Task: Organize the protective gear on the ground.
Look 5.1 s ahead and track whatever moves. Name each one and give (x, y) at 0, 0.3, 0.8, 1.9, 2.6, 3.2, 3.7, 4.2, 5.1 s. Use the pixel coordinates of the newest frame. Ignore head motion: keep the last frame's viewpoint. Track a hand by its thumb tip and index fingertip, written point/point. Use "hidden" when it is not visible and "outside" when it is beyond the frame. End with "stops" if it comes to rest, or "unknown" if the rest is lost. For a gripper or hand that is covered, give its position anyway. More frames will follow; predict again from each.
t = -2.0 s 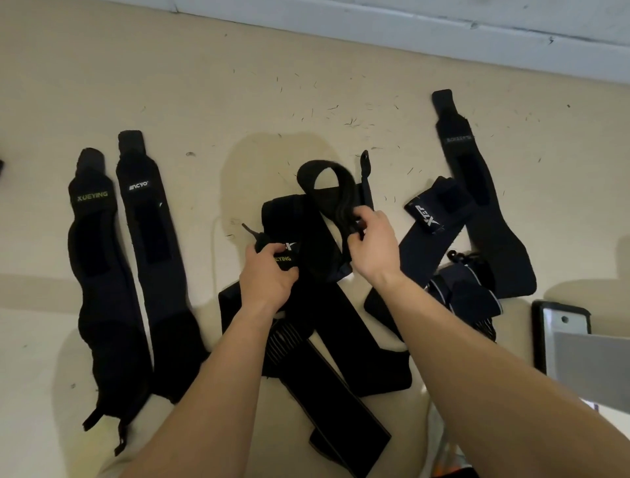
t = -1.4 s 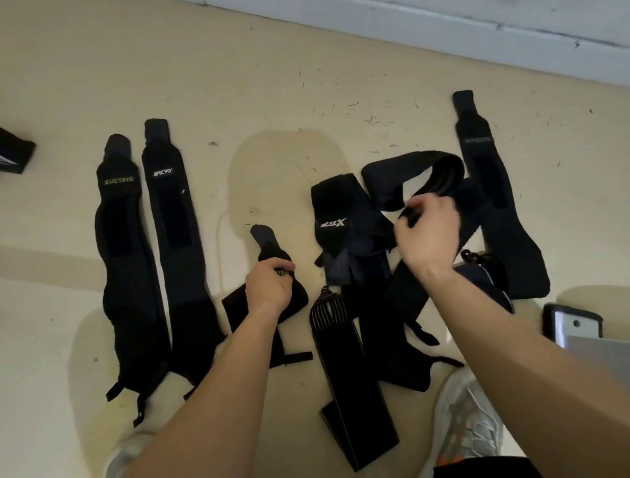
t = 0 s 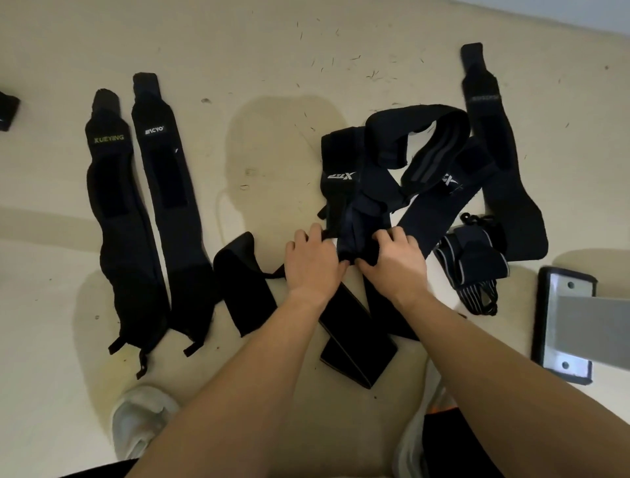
black XUEYING wrist wrap: (244, 283) (244, 283) (260, 267) (271, 254) (289, 259) (303, 247) hidden hidden hidden
black XUEYING wrist wrap: (369, 266) (373, 259) (372, 242) (382, 250) (408, 246) (509, 187) hidden hidden hidden
left hand: (348, 254)/(329, 247) (352, 245)/(335, 243) (323, 210)/(314, 228) (277, 133)/(294, 176) (342, 206)/(318, 168) (334, 179)/(331, 165) unknown
right hand: (358, 263)/(378, 243) (357, 273)/(369, 230) (361, 251)/(361, 206) (387, 174)/(373, 194) (397, 170)/(375, 164) (447, 75)/(418, 104) unknown

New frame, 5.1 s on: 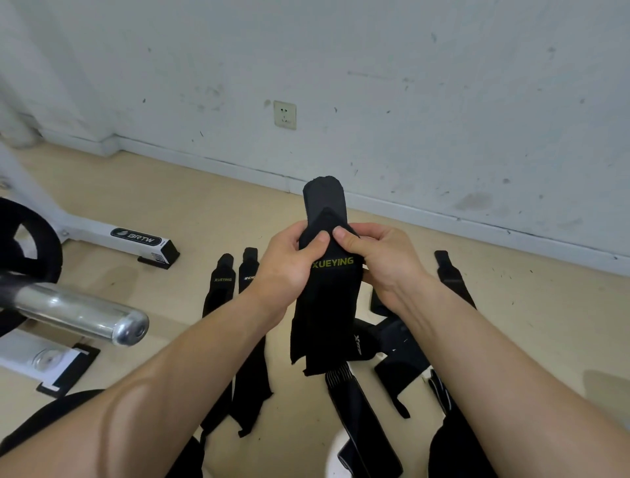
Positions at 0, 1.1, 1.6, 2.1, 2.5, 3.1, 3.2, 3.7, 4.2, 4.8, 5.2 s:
black XUEYING wrist wrap: (305, 310) (286, 318) (284, 340) hidden hidden hidden hidden hidden hidden hidden hidden
black XUEYING wrist wrap: (330, 286) (290, 310) (285, 333) (292, 313) (293, 313) (279, 309) (277, 309) (292, 301) stops
black XTEP wrist wrap: (366, 340) (366, 340) (366, 340) (366, 340) (366, 340) (366, 340) (366, 340) (365, 324) (382, 325) (398, 313) (397, 320)
black XTEP wrist wrap: (399, 355) (399, 355) (399, 355) (399, 355) (399, 355) (399, 355) (399, 355) (399, 355) (399, 355) (399, 355) (424, 338)
left hand: (324, 233)/(335, 229) (260, 243)/(256, 235) (274, 277)/(271, 268) (275, 265)/(260, 253) (300, 333)/(300, 310) (281, 330)/(283, 304) (277, 331)/(281, 305) (358, 346)/(354, 324) (374, 319)/(371, 320) (375, 298)/(380, 295) (374, 316)/(379, 309)
right hand: (331, 231)/(335, 232) (287, 328)/(286, 331) (288, 367)/(286, 375) (291, 340)/(300, 331) (300, 375)/(304, 345) (286, 379)/(281, 355) (282, 379)/(278, 357) (361, 363)/(358, 363) (377, 318)/(381, 324) (406, 303)/(398, 298) (444, 335)/(437, 307)

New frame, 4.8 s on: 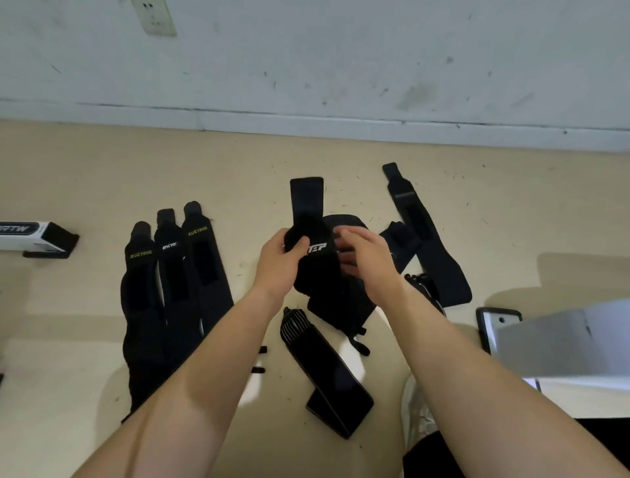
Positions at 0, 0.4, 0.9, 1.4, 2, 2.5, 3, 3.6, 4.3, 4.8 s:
black XTEP wrist wrap: (317, 256) (329, 271) (326, 269) (309, 236) (268, 233) (245, 212) (272, 228) (283, 239) (267, 249) (278, 270)
black XTEP wrist wrap: (397, 246) (376, 271) (377, 280) (388, 228) (308, 173) (263, 174) (270, 206) (271, 232) (249, 241) (268, 273)
black wrist wrap with yellow cross logo: hidden hidden hidden hidden hidden hidden hidden hidden (381, 357) (354, 367)
left hand: (305, 238)/(310, 233) (317, 257)/(321, 247) (316, 257)/(319, 250) (296, 209)/(304, 193) (224, 156)/(243, 150) (216, 137)/(241, 136) (233, 146)/(264, 132) (253, 159)/(263, 149) (126, 104)/(151, 98) (226, 162)/(222, 149)
right hand: (344, 235)/(334, 231) (399, 256)/(389, 228) (402, 256)/(397, 255) (378, 207)/(351, 196) (310, 115)/(290, 84) (268, 93)/(255, 76) (264, 134)/(268, 126) (259, 136)/(310, 136) (348, 327)/(345, 329) (324, 318)/(337, 345)

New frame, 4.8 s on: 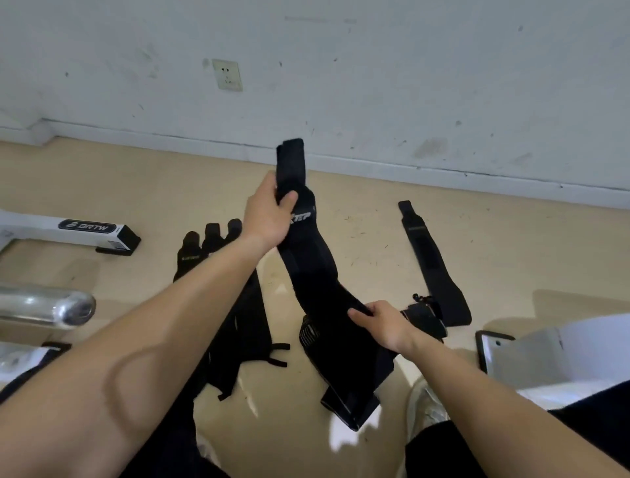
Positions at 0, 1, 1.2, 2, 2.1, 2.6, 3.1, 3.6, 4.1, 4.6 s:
black XTEP wrist wrap: (315, 271) (291, 264) (300, 266) (284, 279) (282, 272) (279, 290) (277, 289) hidden hidden hidden
black XTEP wrist wrap: (315, 266) (295, 259) (304, 261) (284, 269) (281, 262) (278, 280) (277, 279) (284, 279) stops
black wrist wrap with yellow cross logo: (366, 360) (354, 355) (354, 355) (354, 355) (354, 355) (354, 355) (354, 355) (357, 366) (359, 346) (344, 294)
left hand: (293, 190)/(289, 181) (285, 212)/(288, 214) (300, 215)/(305, 217) (261, 210)/(259, 208) (261, 207)/(256, 203) (289, 291)/(279, 264) (291, 284)/(291, 265) (346, 364)/(336, 343) (350, 330)/(351, 338) (336, 271)/(337, 266)
right hand: (347, 310)/(357, 331) (373, 359)/(379, 347) (316, 278)/(344, 245) (297, 336)/(295, 330) (291, 324)/(292, 313) (297, 328)/(294, 301) (308, 319)/(305, 310) (364, 361)/(370, 358) (356, 329)/(355, 321) (354, 306)/(345, 304)

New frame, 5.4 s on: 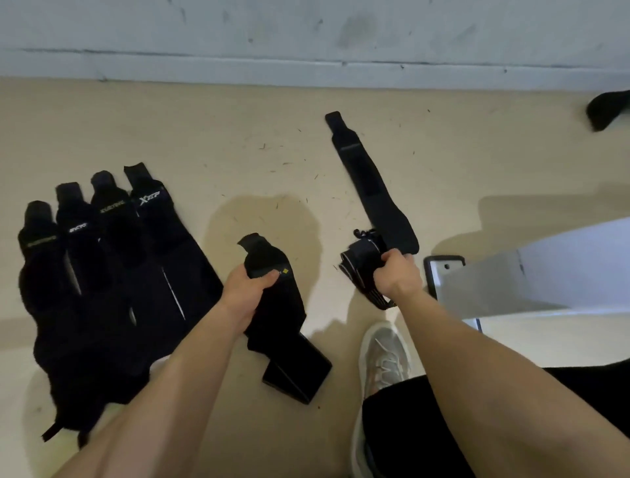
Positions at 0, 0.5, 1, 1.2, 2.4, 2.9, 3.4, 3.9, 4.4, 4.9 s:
black wrist wrap with yellow cross logo: (274, 296) (276, 270) (251, 277) (247, 275) (199, 200) (78, 218) (138, 271) (122, 194) (213, 227) (224, 233)
black BOKEERSI wrist wrap: (370, 185) (365, 182) (292, 245) (277, 248) (231, 98) (85, 127) (141, 210) (124, 176) (215, 223) (224, 226)
left hand: (277, 275)/(278, 265) (273, 249)/(273, 241) (239, 241)/(235, 238) (233, 247)/(229, 242) (136, 127)/(170, 124) outside/(98, 15) (16, 69)/(74, 60) (4, 74)/(45, 78) (137, 143)/(145, 138) (216, 220)/(215, 206)
right hand: (383, 271)/(384, 258) (367, 233)/(394, 214) (324, 246)/(336, 241) (283, 225)/(281, 214) (240, 66)/(215, 45) (77, 33)/(117, 22) (86, 82)/(123, 61) (89, 176)/(114, 189) (256, 272)/(252, 275) (238, 253)/(252, 240)

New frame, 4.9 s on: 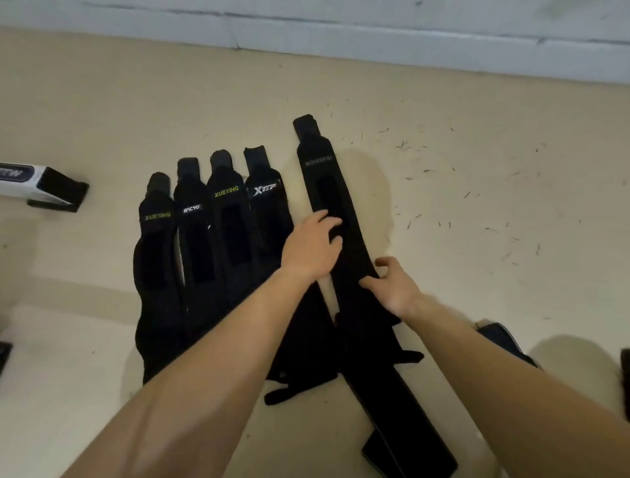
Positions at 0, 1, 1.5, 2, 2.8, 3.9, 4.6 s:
black BOKEERSI wrist wrap: (345, 241) (362, 284) outside stops
black wrap with striped end: (399, 419) (399, 419) (409, 456) outside outside outside outside
left hand: (339, 234)/(338, 213) (346, 273)/(342, 245) (358, 379)/(349, 320) (354, 438)/(346, 443) outside (395, 418)/(406, 394) (385, 397)/(373, 365)
right hand: (357, 279)/(372, 263) (372, 338)/(391, 322) (426, 431)/(428, 399) outside (440, 473)/(434, 431) (496, 345)/(438, 363) (417, 419)/(404, 402)

